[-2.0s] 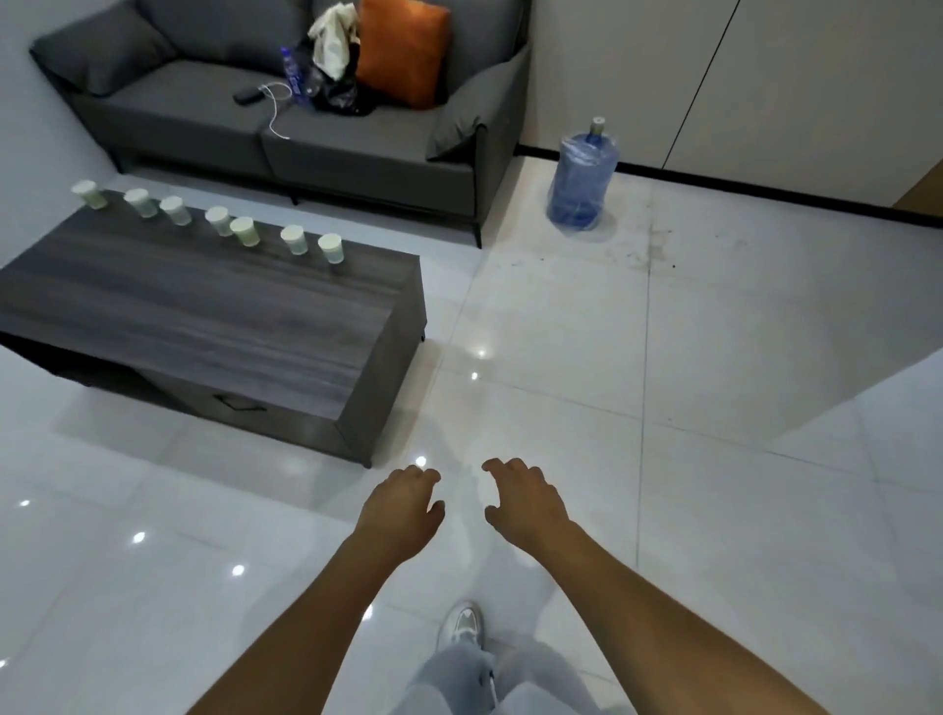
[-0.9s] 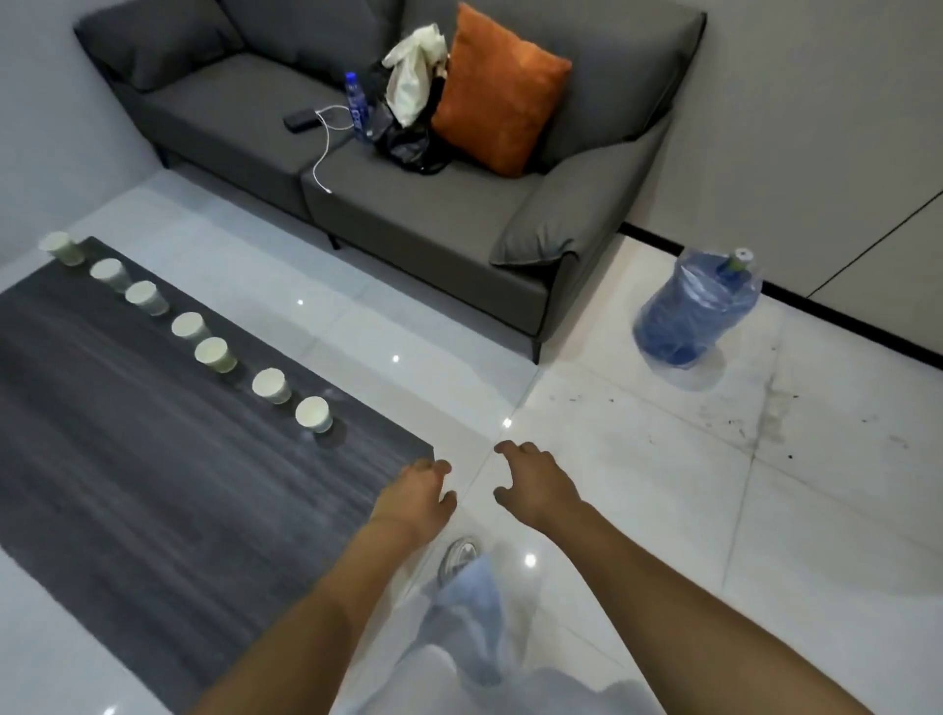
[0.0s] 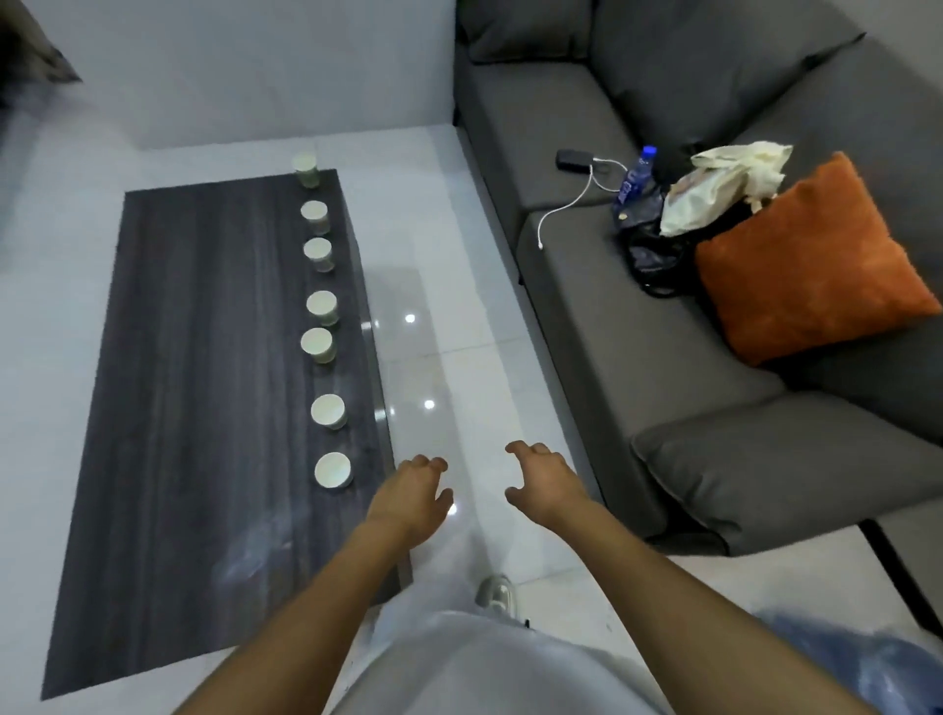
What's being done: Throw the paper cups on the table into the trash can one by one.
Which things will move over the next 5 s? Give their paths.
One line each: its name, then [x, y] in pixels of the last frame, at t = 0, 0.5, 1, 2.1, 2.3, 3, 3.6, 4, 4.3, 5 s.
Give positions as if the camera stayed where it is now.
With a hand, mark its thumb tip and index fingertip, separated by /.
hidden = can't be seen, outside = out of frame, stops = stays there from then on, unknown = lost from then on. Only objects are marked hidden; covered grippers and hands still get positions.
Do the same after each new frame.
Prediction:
white paper cup: [333, 472] [333, 472] [333, 472] [334, 469] [327, 476] outside outside outside hidden hidden
white paper cup: [329, 411] [329, 411] [329, 411] [332, 423] [324, 424] [239, 643] outside outside outside hidden
left hand: [449, 482]/[443, 454] [357, 417]/[351, 417] [304, 425]/[294, 423] [347, 473]/[319, 460] [337, 477]/[308, 468] [286, 714]/outside outside outside unknown
right hand: [511, 482]/[510, 439] [411, 388]/[397, 357] [337, 371]/[318, 355] [340, 425]/[314, 429] [333, 426]/[307, 432] [256, 637]/[198, 678] outside outside outside unknown

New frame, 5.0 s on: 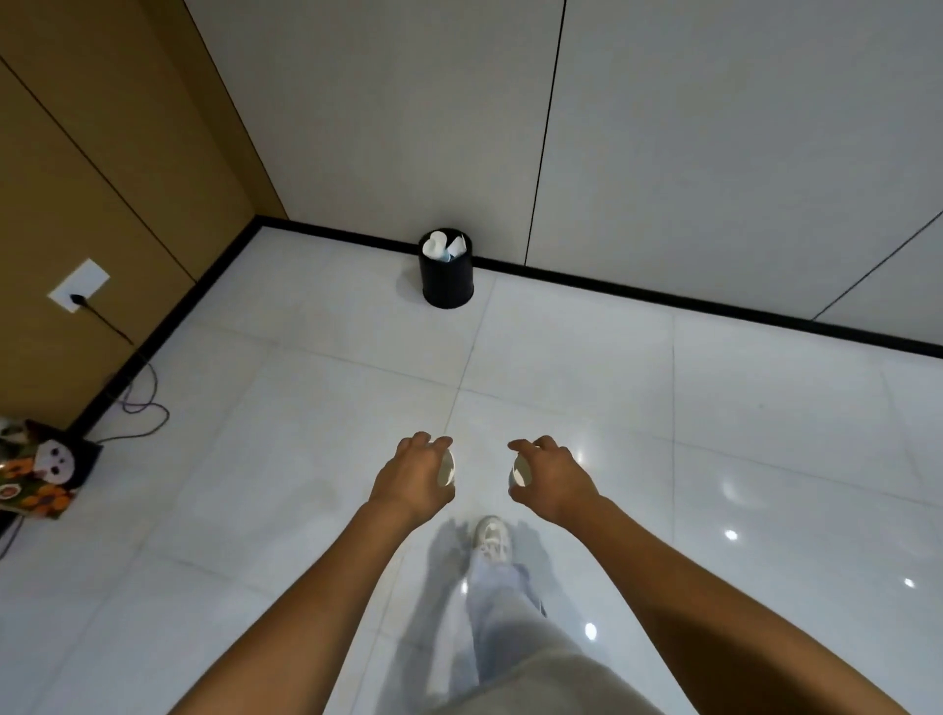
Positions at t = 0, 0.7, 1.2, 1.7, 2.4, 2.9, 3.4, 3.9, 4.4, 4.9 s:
white paper cup: [445, 467] [436, 220] [427, 148] [416, 140] [421, 219] [431, 239] [425, 230] hidden hidden hidden
white paper cup: [520, 470] [474, 218] [465, 145] [439, 129] [438, 211] [436, 237] [440, 233] [440, 233] hidden hidden
left hand: [450, 478]/[449, 430] [440, 224]/[437, 206] [432, 149]/[426, 138] [424, 138]/[407, 136] [427, 217]/[413, 215] [438, 237]/[426, 236] [429, 231]/[414, 232] [397, 164]/[383, 171] [418, 182]/[404, 198] [586, 308]/[582, 337]
right hand: [512, 484]/[510, 440] [468, 225]/[467, 206] [461, 149]/[460, 138] [438, 133]/[432, 125] [435, 214]/[431, 207] [437, 242]/[429, 235] [437, 234]/[428, 225] [399, 162]/[384, 162] [406, 177]/[386, 187] [557, 308]/[537, 334]

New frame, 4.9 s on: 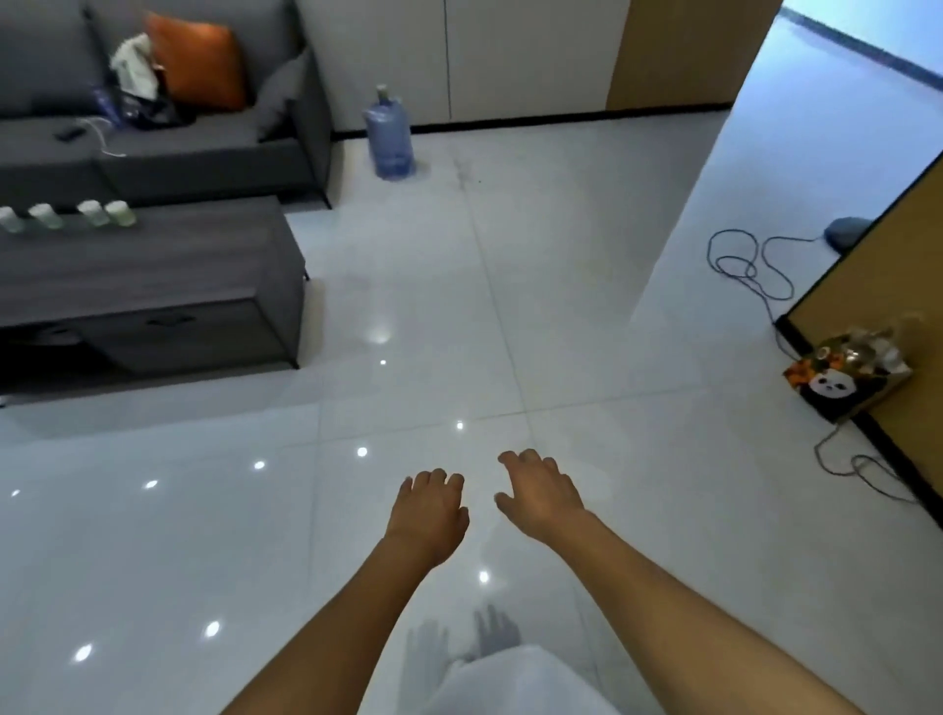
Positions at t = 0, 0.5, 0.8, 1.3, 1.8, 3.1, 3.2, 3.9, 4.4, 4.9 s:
left hand: [464, 502]/[457, 472] [347, 388]/[338, 376] [337, 290]/[330, 285] [311, 206]/[307, 205] [295, 142]/[290, 144] [185, 90]/[179, 98] [176, 89]/[169, 97] [103, 109]/[101, 120] [66, 138]/[64, 152] [77, 172]/[79, 186]
right hand: [496, 490]/[503, 453] [379, 385]/[382, 363] [376, 294]/[375, 280] [342, 206]/[344, 200] [322, 144]/[324, 141] [195, 79]/[186, 81] [182, 77]/[173, 79] [95, 100]/[80, 108] [52, 134]/[39, 144] [61, 177]/[49, 190]

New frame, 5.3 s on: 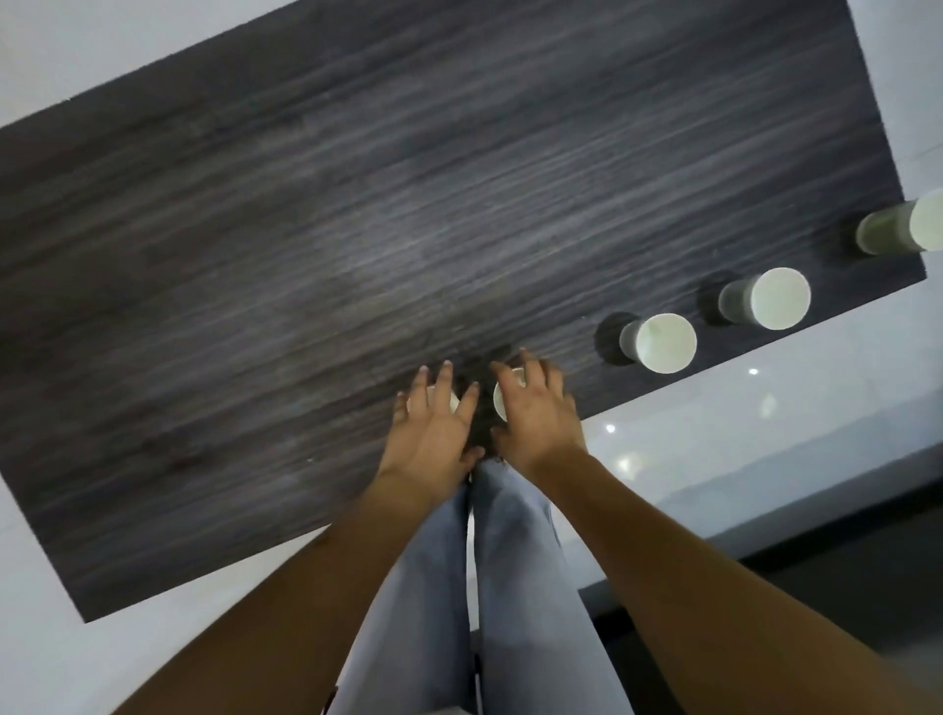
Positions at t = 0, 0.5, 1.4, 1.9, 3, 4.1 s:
pale green paper cup: [445, 404] [399, 448] outside outside outside hidden
white paper cup: [508, 395] [471, 444] outside outside outside hidden
left hand: [477, 436]/[472, 371] [417, 476]/[416, 423] outside outside outside unknown
right hand: [494, 423]/[495, 356] [463, 467]/[454, 405] outside outside outside unknown

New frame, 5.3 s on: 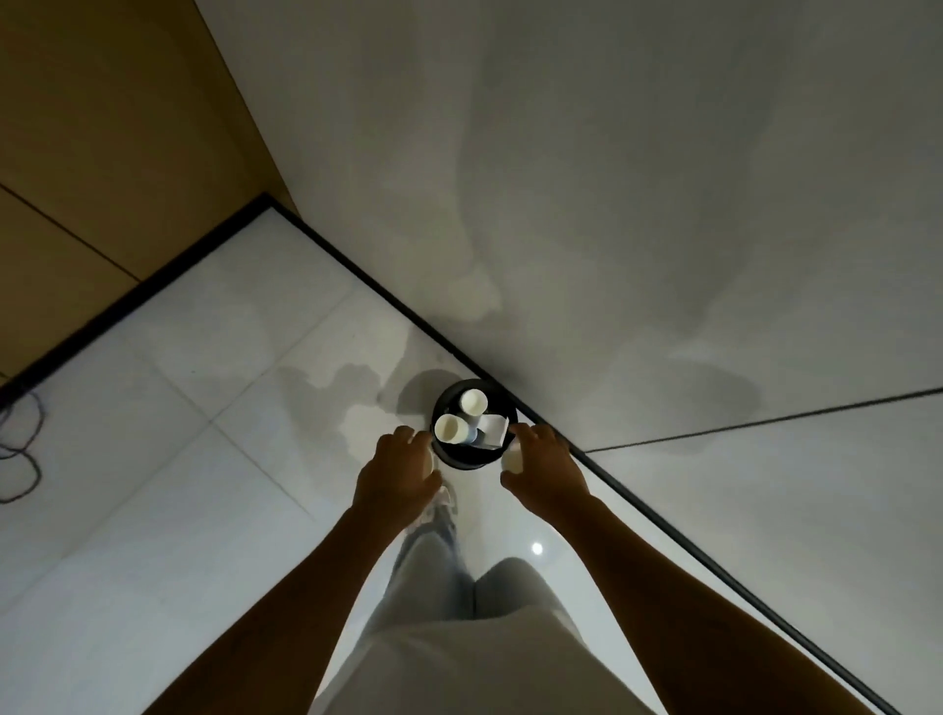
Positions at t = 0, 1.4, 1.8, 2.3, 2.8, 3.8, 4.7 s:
pale green paper cup: [430, 461] [460, 425] [449, 424] [449, 424] [449, 424] hidden hidden
white paper cup: [511, 457] [468, 402] [471, 400] [471, 400] [471, 400] hidden hidden
left hand: [442, 466]/[429, 430] [469, 428]/[455, 405] [469, 417]/[457, 398] [502, 452]/[503, 420] outside/[646, 702] outside unknown
right hand: [501, 473]/[512, 426] [462, 413]/[459, 386] [479, 414]/[481, 385] [528, 458]/[542, 426] outside outside unknown

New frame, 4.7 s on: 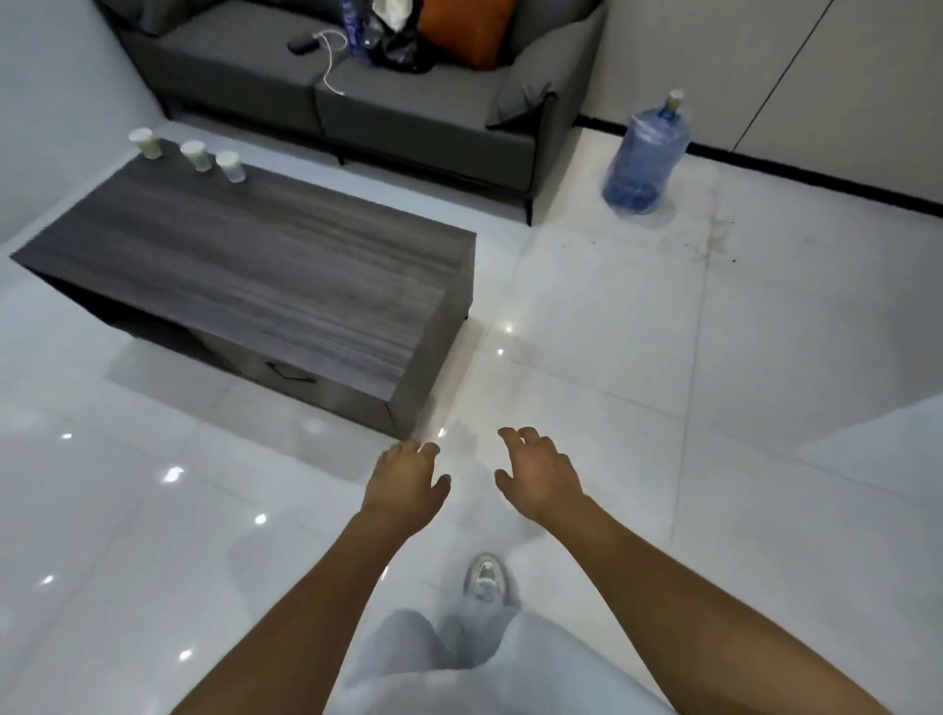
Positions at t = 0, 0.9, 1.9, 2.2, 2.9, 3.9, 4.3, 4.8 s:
white paper cup: [231, 165] [231, 165] [231, 165] [231, 165] [231, 165] [231, 165] [231, 165] [230, 142]
left hand: [449, 471]/[434, 447] [518, 161]/[511, 158] [442, 38]/[429, 43] [390, 27]/[376, 34] [272, 24]/[261, 37] [208, 114]/[200, 131] [234, 151]/[217, 164] [233, 135]/[217, 146]
right hand: [499, 465]/[503, 426] [558, 164]/[560, 151] [458, 32]/[451, 27] [404, 19]/[391, 15] [269, 6]/[250, 8] [189, 108]/[170, 118] [213, 149]/[189, 159] [205, 131]/[189, 144]

